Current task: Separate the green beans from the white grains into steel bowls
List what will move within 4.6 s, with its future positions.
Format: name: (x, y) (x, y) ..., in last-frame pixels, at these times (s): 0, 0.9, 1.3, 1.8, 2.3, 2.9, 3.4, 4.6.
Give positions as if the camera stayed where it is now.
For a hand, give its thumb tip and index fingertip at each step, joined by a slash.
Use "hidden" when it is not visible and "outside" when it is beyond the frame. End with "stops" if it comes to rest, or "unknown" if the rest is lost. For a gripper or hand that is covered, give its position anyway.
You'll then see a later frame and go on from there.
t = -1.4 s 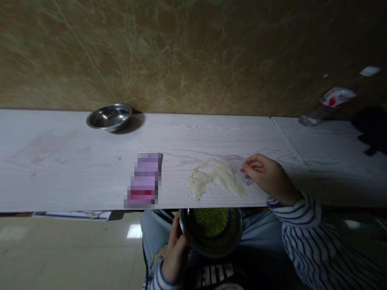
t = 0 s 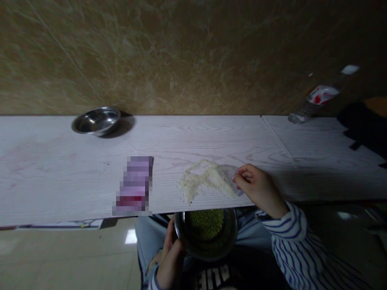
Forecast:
clear plastic protractor: (230, 178) (235, 163) (218, 171) (227, 176) (229, 173) (222, 177) (209, 185) (212, 201)
right hand: (235, 174)/(237, 176) (237, 162)/(239, 162) (221, 169)/(222, 170) (230, 173)/(231, 174) (232, 171)/(233, 172) (225, 174)/(227, 176) (213, 183)/(214, 186) (219, 200)/(220, 202)

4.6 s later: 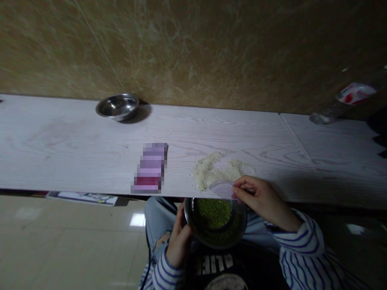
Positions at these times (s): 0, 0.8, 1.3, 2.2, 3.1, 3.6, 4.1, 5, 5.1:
clear plastic protractor: (224, 190) (222, 190) (219, 193) (218, 191) (217, 193) (215, 193) (217, 191) (213, 191) (210, 192)
right hand: (231, 190)/(232, 192) (229, 189)/(228, 192) (228, 192)/(227, 194) (226, 190)/(225, 191) (224, 193)/(224, 195) (224, 193)/(223, 195) (225, 191)/(224, 192) (222, 191)/(220, 193) (220, 190)/(218, 192)

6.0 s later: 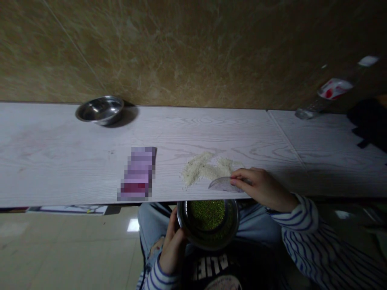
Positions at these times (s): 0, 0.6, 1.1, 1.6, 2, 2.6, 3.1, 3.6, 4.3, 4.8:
steel bowl of green beans: (207, 222) (206, 221) (202, 222) (201, 221) (200, 222) (201, 221) (201, 221) (201, 221) (199, 221) (198, 221)
clear plastic protractor: (224, 184) (225, 164) (197, 170) (200, 179) (188, 192) (209, 183) (197, 188) (197, 189) (196, 192) (194, 197)
pile of white rice grains: (206, 168) (204, 166) (198, 168) (200, 170) (207, 170) (208, 166) (208, 168) stops
left hand: (187, 223)/(181, 203) (183, 225)/(179, 203) (177, 227)/(173, 205) (177, 225)/(172, 203) (178, 227)/(174, 205) (179, 226)/(174, 203) (178, 226)/(173, 205) (178, 227)/(173, 205) (177, 228)/(172, 205) (176, 229)/(170, 206)
right hand: (232, 180)/(229, 183) (231, 161)/(230, 162) (205, 170)/(203, 171) (209, 178)/(207, 179) (197, 194)/(195, 196) (216, 181)/(214, 182) (205, 184)/(204, 187) (206, 185)/(204, 188) (205, 189)/(202, 191) (203, 193)/(201, 196)

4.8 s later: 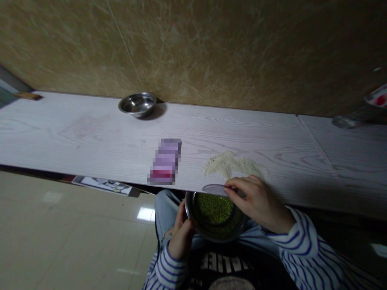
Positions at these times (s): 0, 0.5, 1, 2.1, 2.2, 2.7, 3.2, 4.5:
clear plastic protractor: (217, 190) (224, 177) (243, 163) (238, 163) (239, 163) (232, 168) (234, 169) (215, 183)
right hand: (226, 188)/(224, 190) (231, 179)/(229, 179) (251, 165)/(250, 165) (241, 159)/(238, 160) (242, 159)/(240, 160) (235, 164)/(232, 166) (240, 166)/(236, 167) (225, 180)/(222, 182)

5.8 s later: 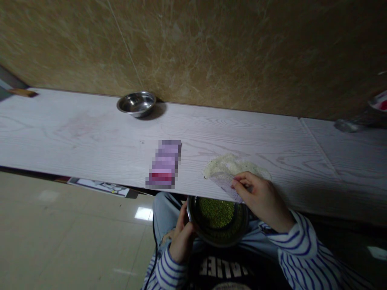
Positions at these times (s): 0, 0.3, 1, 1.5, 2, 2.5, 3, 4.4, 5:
steel bowl of green beans: (218, 219) (217, 219) (216, 218) (215, 218) (215, 218) (209, 216) (198, 217) (202, 221) (204, 216)
clear plastic protractor: (226, 184) (222, 185) (224, 184) (220, 183) (223, 183) (217, 180) (210, 183) (247, 184) (211, 176)
pile of white rice grains: (234, 168) (234, 168) (233, 167) (233, 167) (234, 167) (234, 166) (235, 168) (232, 170) (244, 167)
left hand: (194, 218)/(191, 198) (195, 220)/(190, 199) (193, 219)/(189, 199) (193, 219)/(189, 199) (195, 220)/(190, 199) (189, 220)/(185, 197) (176, 224)/(173, 201) (182, 229)/(178, 209) (185, 216)/(181, 198)
right hand: (234, 181)/(232, 182) (230, 182)/(228, 183) (231, 181)/(229, 182) (227, 180)/(225, 181) (230, 179)/(228, 180) (226, 178)/(223, 179) (218, 179)/(214, 181) (250, 179)/(248, 178) (218, 176)/(216, 177)

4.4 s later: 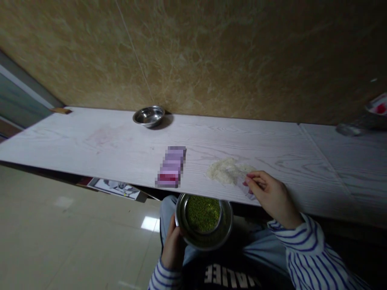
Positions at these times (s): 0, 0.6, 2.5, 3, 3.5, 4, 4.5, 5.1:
steel bowl of green beans: (204, 220) (206, 216) (194, 213) (191, 213) (197, 216) (197, 216) (194, 216) (205, 223)
clear plastic protractor: (244, 184) (211, 177) (204, 159) (199, 159) (205, 161) (203, 169) (201, 179) (234, 183)
pile of white rice grains: (230, 172) (240, 168) (248, 170) hidden hidden hidden hidden (233, 170)
left hand: (186, 225)/(183, 208) (189, 214)/(185, 199) (173, 211)/(171, 198) (168, 214)/(168, 199) (175, 216)/(175, 200) (174, 217)/(174, 201) (173, 221)/(171, 202) (185, 228)/(183, 209)
right hand: (246, 180)/(245, 179) (217, 176)/(216, 177) (209, 157)/(208, 158) (203, 153)/(202, 156) (209, 157)/(206, 159) (207, 162)/(205, 165) (205, 172)/(203, 177) (240, 179)/(238, 181)

